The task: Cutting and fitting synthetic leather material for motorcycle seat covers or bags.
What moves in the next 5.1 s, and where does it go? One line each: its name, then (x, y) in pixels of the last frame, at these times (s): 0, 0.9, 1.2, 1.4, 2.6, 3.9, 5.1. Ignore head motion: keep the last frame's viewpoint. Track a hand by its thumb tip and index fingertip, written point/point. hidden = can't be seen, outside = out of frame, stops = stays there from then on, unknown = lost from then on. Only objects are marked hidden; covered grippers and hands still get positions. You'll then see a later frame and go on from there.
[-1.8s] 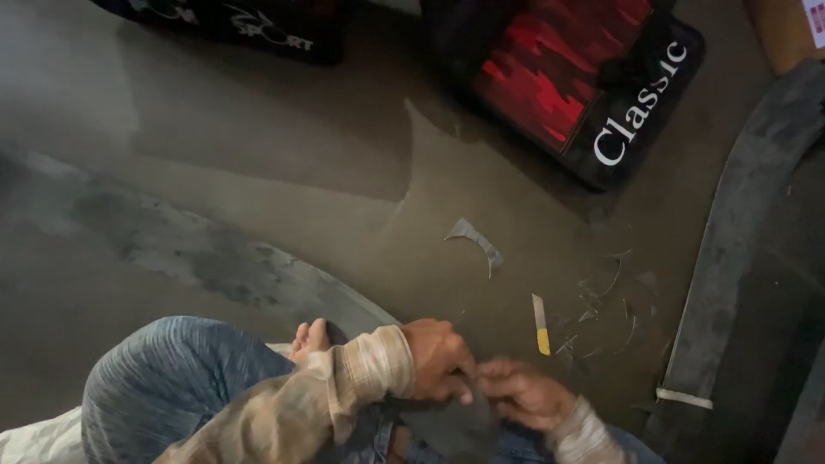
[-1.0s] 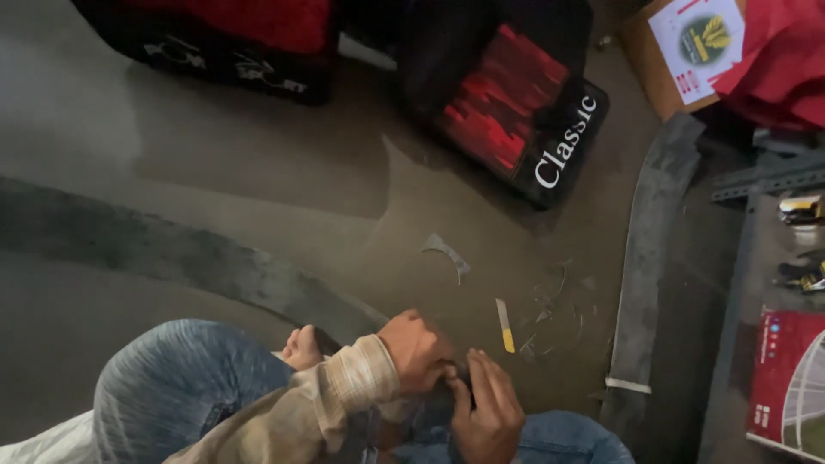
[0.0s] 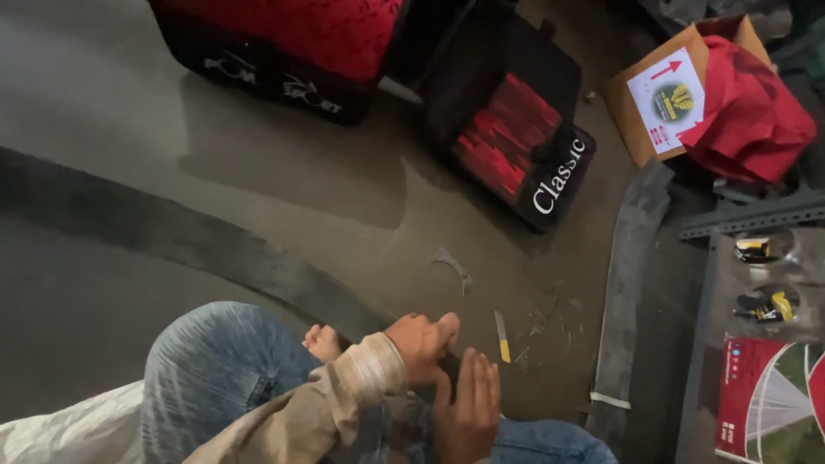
long gray synthetic leather strip: (219, 251) (192, 279) (216, 260) (201, 292) (224, 272) (191, 304) (130, 332)
left hand: (445, 382)/(446, 341) (431, 349)/(430, 334) (434, 346)/(436, 337) (440, 334)/(445, 319) (456, 373)/(449, 362) (463, 335)/(455, 309) (455, 318)/(448, 296)
right hand: (444, 367)/(469, 352) (425, 354)/(477, 334) (436, 353)/(455, 347) (463, 361)/(502, 351) (472, 373)/(460, 378) (469, 360)/(478, 351) (456, 329)/(463, 315)

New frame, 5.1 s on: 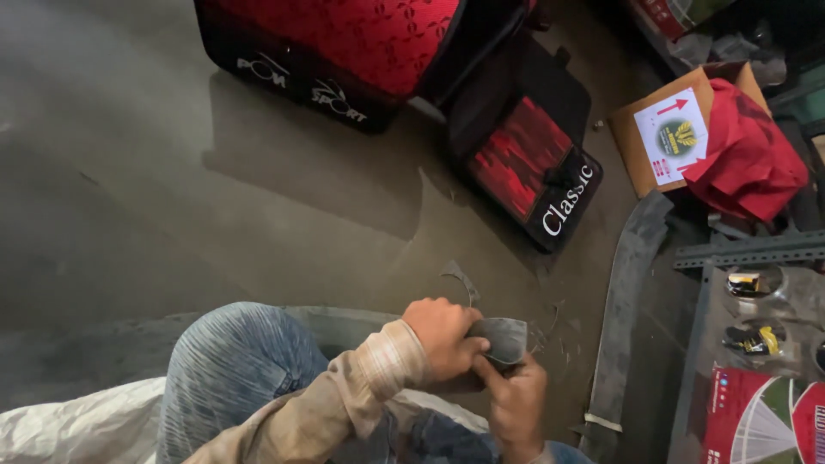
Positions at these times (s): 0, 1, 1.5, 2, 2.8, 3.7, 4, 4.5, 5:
long gray synthetic leather strip: (161, 342) (165, 335) (182, 325) (176, 328) (170, 329) (178, 318) (194, 299) (200, 295) (209, 296)
left hand: (485, 348)/(475, 327) (470, 374)/(468, 359) (477, 377)/(469, 347) (477, 358)/(477, 355) (456, 374)/(443, 361) (480, 389)/(466, 362) (483, 390)/(467, 359) (490, 391)/(477, 364) (476, 380)/(466, 362)
right hand: (476, 359)/(481, 345) (486, 398)/(475, 379) (529, 379)/(511, 382) (503, 366)/(501, 350) (479, 370)/(481, 362) (544, 368)/(505, 366) (521, 392)/(483, 397) (524, 423)/(512, 404) (485, 395)/(475, 402)

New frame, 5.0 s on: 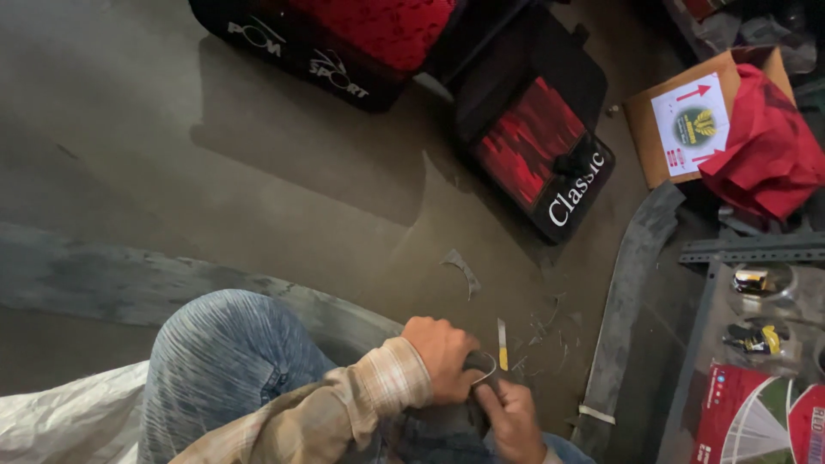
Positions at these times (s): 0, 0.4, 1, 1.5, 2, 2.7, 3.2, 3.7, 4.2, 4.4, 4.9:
long gray synthetic leather strip: (193, 281) (195, 283) (272, 245) (232, 232) (221, 286) (190, 269) (177, 248) (239, 280) (241, 303) (217, 290) (193, 271)
cutter blade with yellow grip: (501, 345) (501, 345) (501, 345) (501, 345) (512, 366) hidden hidden (518, 402) (503, 415) (491, 417) (489, 364)
left hand: (474, 380)/(464, 359) (480, 391)/(460, 361) (487, 441)/(468, 414) (508, 379)/(504, 364) (445, 332)/(424, 323) (425, 308)/(419, 312) (422, 303)/(416, 301) (489, 344)/(510, 319) (483, 327)/(472, 311) (482, 298)/(460, 307) (461, 280)/(443, 298)
right hand: (482, 389)/(471, 395) (483, 413)/(507, 382) (647, 340)/(662, 330) (479, 424)/(479, 406) (492, 369)/(495, 372) (460, 340)/(464, 307) (491, 362)/(493, 334) (493, 411)/(505, 392) (482, 409)/(481, 405) (478, 393)/(484, 397) (481, 354)/(492, 345)

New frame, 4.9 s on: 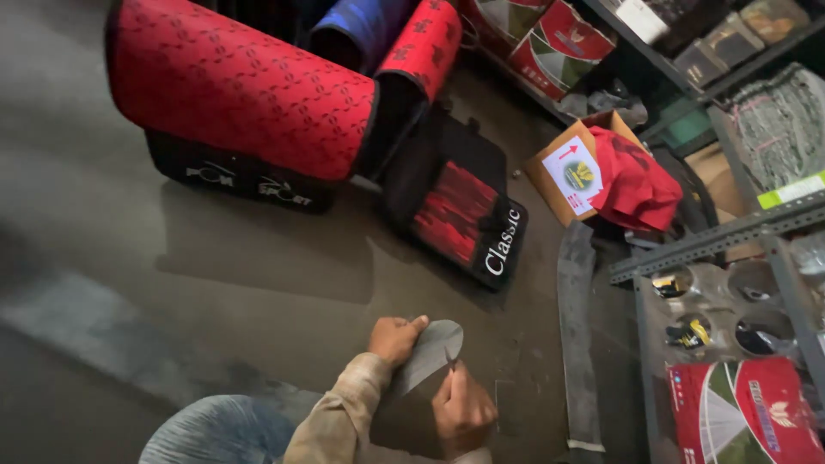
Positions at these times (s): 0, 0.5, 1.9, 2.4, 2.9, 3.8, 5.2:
long gray synthetic leather strip: (181, 374) (185, 340) hidden (470, 351) (285, 18) (160, 371) (145, 376)
cutter blade with yellow grip: (451, 363) (408, 320) hidden hidden (467, 402) (467, 402) (461, 391)
left hand: (425, 319)/(414, 340) (404, 327)/(416, 333) (443, 377)/(396, 337) (463, 381)/(465, 356) (329, 262)/(334, 241) (243, 435)/(235, 424) (359, 388)/(381, 358)
right hand: (453, 373)/(460, 362) (429, 342)/(432, 316) unknown

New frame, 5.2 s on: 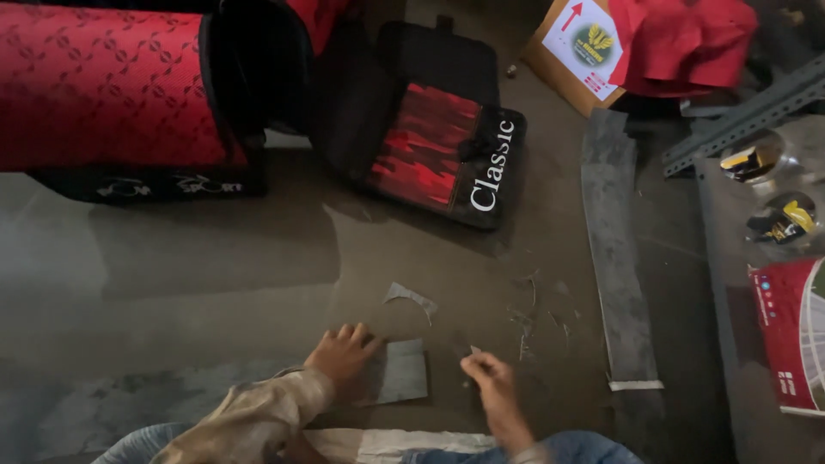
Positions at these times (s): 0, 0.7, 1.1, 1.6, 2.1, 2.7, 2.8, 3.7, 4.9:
long gray synthetic leather strip: (129, 400) (131, 399) (130, 399) (138, 396) (145, 387) (144, 389) (134, 395) (113, 401) (124, 407)
cutter blade with yellow grip: (476, 353) (472, 364) (472, 364) (472, 364) (472, 364) (474, 355) hidden hidden (411, 336)
left hand: (362, 366)/(381, 332) (370, 380)/(395, 328) (383, 387)/(394, 329) (394, 391)/(399, 332) (406, 392)/(398, 328) stops
right hand: (468, 365)/(467, 365) (426, 371)/(435, 355) (424, 370)/(433, 354) (424, 366)/(436, 345) (421, 363)/(432, 341) (473, 360)/(482, 357) (466, 355)/(474, 350) (421, 343)/(417, 337) (430, 350)/(418, 335)

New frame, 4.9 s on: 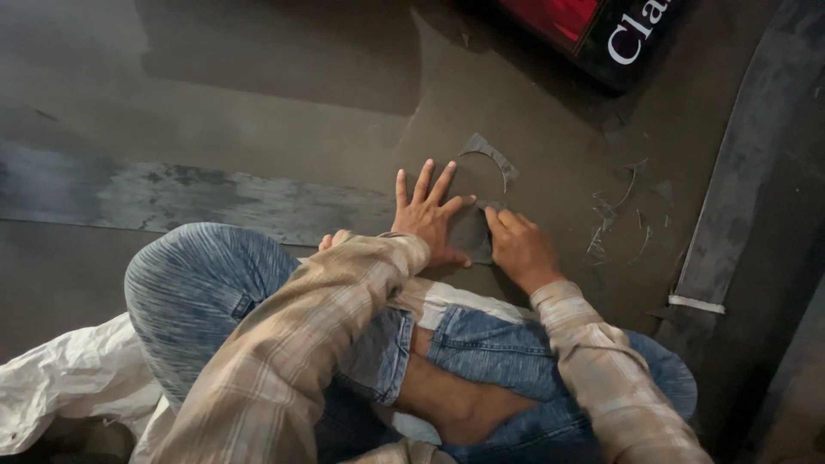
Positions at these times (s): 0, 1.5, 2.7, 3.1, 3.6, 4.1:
long gray synthetic leather strip: (174, 197) (178, 194) (189, 206) (189, 205) (194, 206) (196, 204)
right hand: (497, 230)/(488, 210) (487, 248)/(490, 250) (487, 263)/(499, 250) (488, 258)/(502, 244) (490, 254)/(505, 238) (496, 220)/(492, 209)

